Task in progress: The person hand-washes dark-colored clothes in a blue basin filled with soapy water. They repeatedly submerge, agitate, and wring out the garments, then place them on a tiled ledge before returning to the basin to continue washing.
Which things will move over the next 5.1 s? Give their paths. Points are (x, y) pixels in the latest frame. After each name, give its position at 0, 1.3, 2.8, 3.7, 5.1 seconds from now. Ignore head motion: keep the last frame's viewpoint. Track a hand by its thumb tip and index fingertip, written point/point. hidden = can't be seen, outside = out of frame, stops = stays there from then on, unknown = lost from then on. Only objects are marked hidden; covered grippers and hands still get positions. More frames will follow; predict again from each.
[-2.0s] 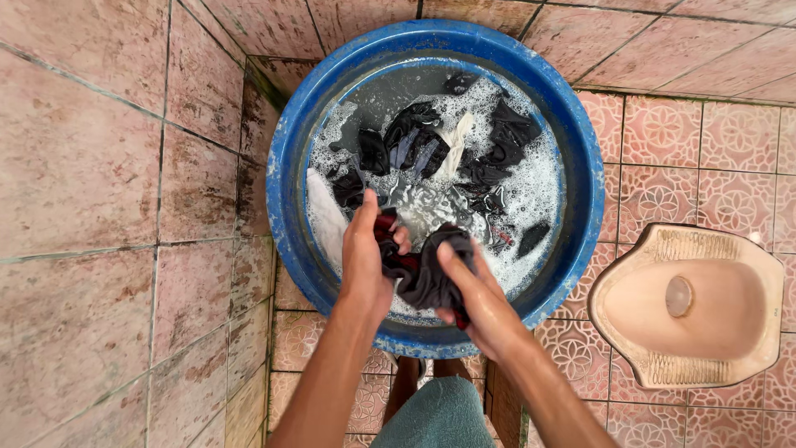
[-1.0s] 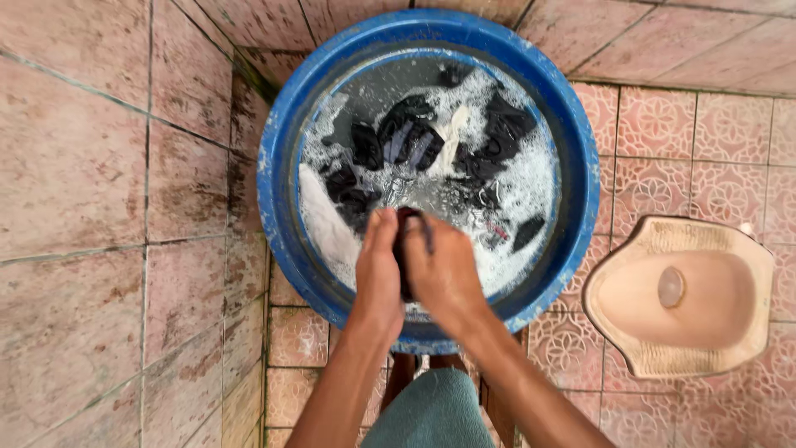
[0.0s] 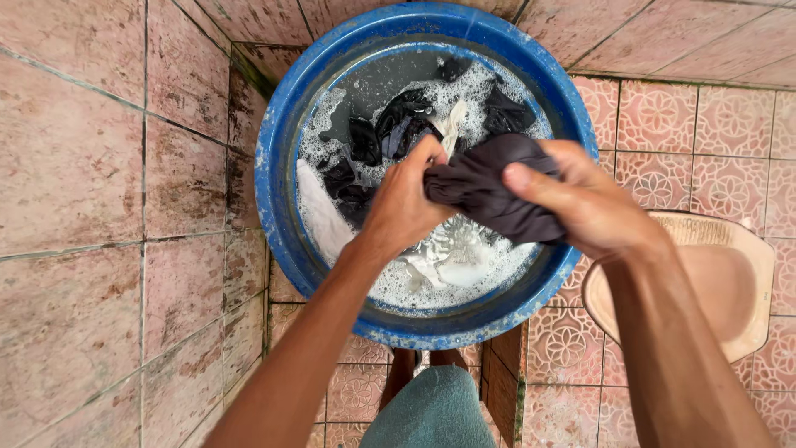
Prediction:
dark grey underwear with red trim: (495, 187) (423, 263) (435, 233) (415, 266) (446, 334)
left hand: (461, 204)/(441, 172) (434, 151)/(409, 212) (394, 203)/(444, 211) (390, 200)/(414, 224) (442, 174)/(461, 177)
right hand: (515, 173)/(492, 172) (401, 279)/(400, 289) (448, 174)/(440, 192) (428, 241)/(413, 213) (409, 361)/(432, 283)

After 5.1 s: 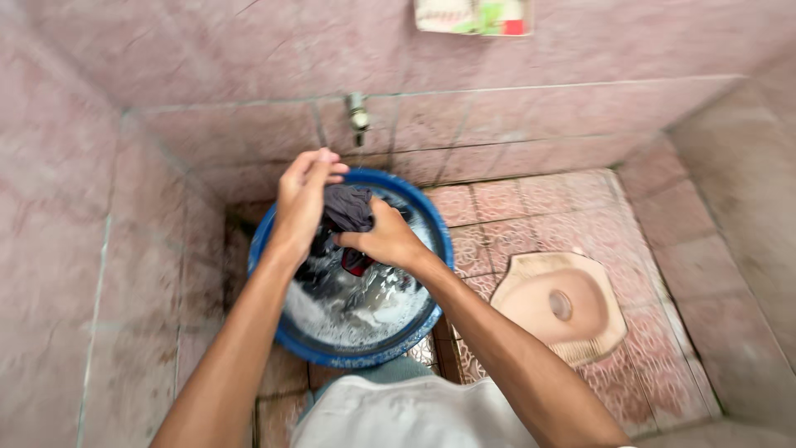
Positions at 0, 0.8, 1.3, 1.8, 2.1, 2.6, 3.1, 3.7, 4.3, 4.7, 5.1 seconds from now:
dark grey underwear with red trim: (350, 221) outside outside outside outside hidden hidden hidden hidden hidden hidden
black underwear with red and grey waistband: (409, 249) (409, 249) (409, 249) (409, 249) (409, 249) (409, 249) (409, 249) (409, 249) (370, 213) (333, 215) (335, 234)
left hand: (324, 151)/(337, 158) outside outside outside outside (523, 344)/(528, 330) (283, 250)/(276, 234) (268, 254)/(267, 245) (303, 277)/(286, 253) (300, 283)/(286, 259) (295, 287)/(285, 260)
right hand: (337, 238)/(343, 210) outside outside outside outside outside (473, 245)/(463, 246) (417, 260)/(410, 240) (380, 195)/(380, 203) (355, 194)/(356, 207) (338, 255)/(348, 242)

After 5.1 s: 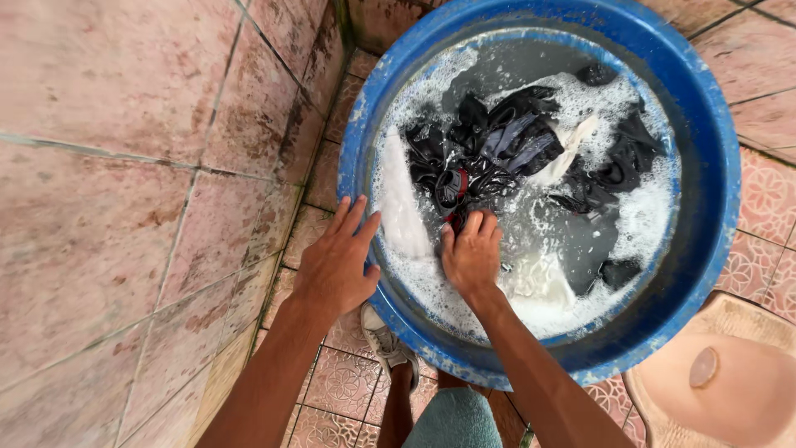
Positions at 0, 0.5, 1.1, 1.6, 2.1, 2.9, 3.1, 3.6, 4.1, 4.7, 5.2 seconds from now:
black underwear with red and grey waistband: (465, 199) (467, 204) (466, 239) (453, 242) (580, 299) (628, 254) (636, 247) (701, 274) outside (668, 295) outside
left hand: (371, 268)/(375, 211) (371, 276)/(375, 218) (374, 271)/(377, 222) (368, 273)/(373, 228) (531, 325)/(532, 253) (614, 212)/(625, 225) (630, 227)/(620, 231) (703, 364)/(623, 249) (623, 314)/(602, 277) outside/(739, 259) outside
right hand: (446, 227)/(470, 215) (464, 211)/(465, 200) (481, 261)/(473, 255) (441, 268)/(441, 267) (595, 324)/(605, 327) (671, 231)/(618, 244) (677, 227)/(624, 241) (726, 251)/(689, 223) outside (674, 266)/(573, 253) outside/(652, 335)

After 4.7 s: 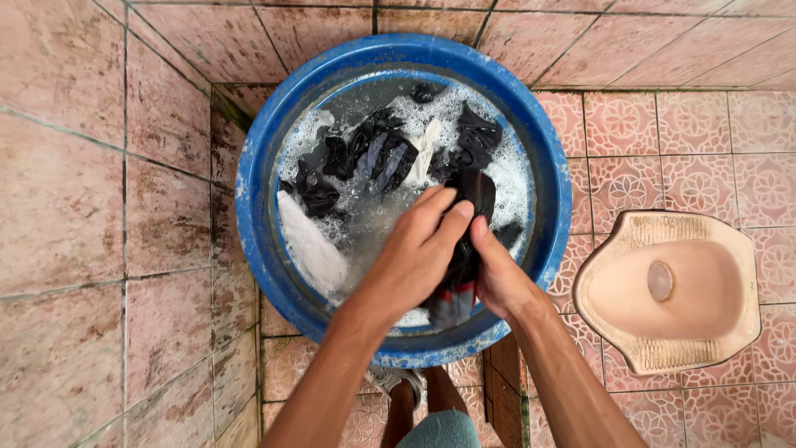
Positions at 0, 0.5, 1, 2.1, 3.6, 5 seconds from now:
black underwear with red and grey waistband: (463, 243) (449, 256) (409, 304) (417, 254) (430, 324) (509, 262)
left hand: (477, 201)/(475, 206) (471, 179)/(464, 203) (389, 181)/(398, 229) (393, 259)/(381, 238) (420, 297)/(427, 318) (463, 313)/(453, 300)
right hand: (484, 222)/(440, 233) (458, 258)/(409, 268) (389, 288)/(410, 282) (453, 257)/(451, 239) (456, 268)/(437, 272) (606, 212)/(586, 227)

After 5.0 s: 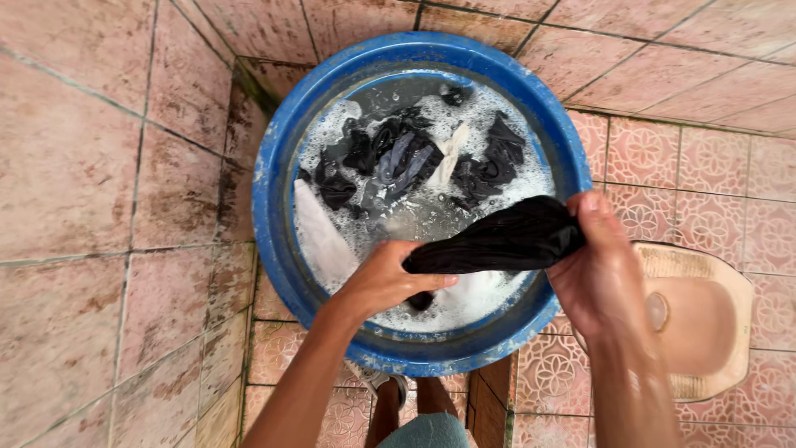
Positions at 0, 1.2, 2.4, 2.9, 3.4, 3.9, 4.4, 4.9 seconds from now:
black underwear with red and grey waistband: (498, 239) (429, 273) (433, 245) (427, 237) (416, 258) (411, 230) (431, 261) (483, 258)
left hand: (452, 284)/(444, 273) (417, 218)/(431, 242) (412, 246)/(422, 229) (418, 235)/(406, 218) (389, 199)/(395, 233) (382, 186)/(392, 212) (363, 216)/(360, 243) (488, 298)/(469, 213)
right hand: (587, 197)/(568, 210) (454, 221)/(447, 245) (482, 232)/(470, 212) (457, 218)/(449, 228) (444, 237)/(447, 240) (442, 220)/(430, 223) (479, 250)/(480, 263) (473, 298)/(455, 271)

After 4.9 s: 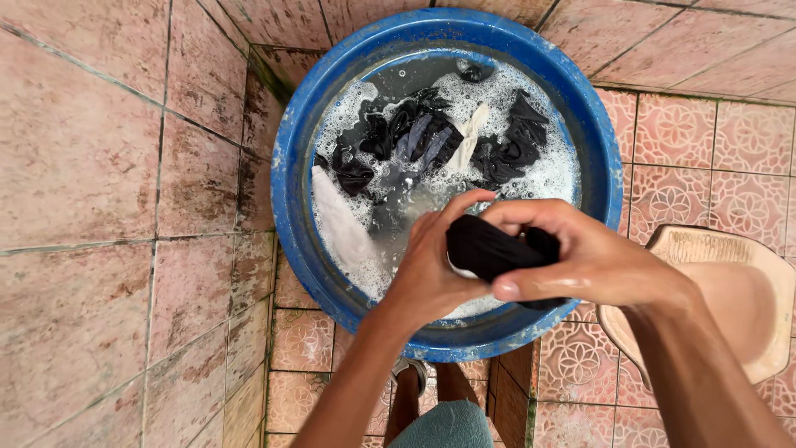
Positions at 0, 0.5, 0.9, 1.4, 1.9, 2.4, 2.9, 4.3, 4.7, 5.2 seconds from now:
black underwear with red and grey waistband: (500, 253) (498, 227) (483, 244) (446, 308) (413, 277) (410, 266) (403, 210) (405, 231) (390, 228) (396, 228)
left hand: (506, 293)/(485, 205) (474, 273)/(465, 262) (476, 221)/(479, 218) (483, 247)/(500, 252) (415, 191)/(411, 234) (381, 193)/(400, 214) (422, 209)/(430, 223) (422, 240)/(412, 238) (415, 224)/(408, 231) (425, 220)/(415, 230)
right hand: (489, 294)/(471, 266) (538, 227)/(528, 205) (476, 272)/(451, 241) (459, 307)/(411, 332) (389, 285)/(400, 262) (388, 282)/(386, 274) (425, 267)/(428, 237) (386, 296)/(392, 289) (390, 306)/(394, 300) (405, 288)/(412, 277)

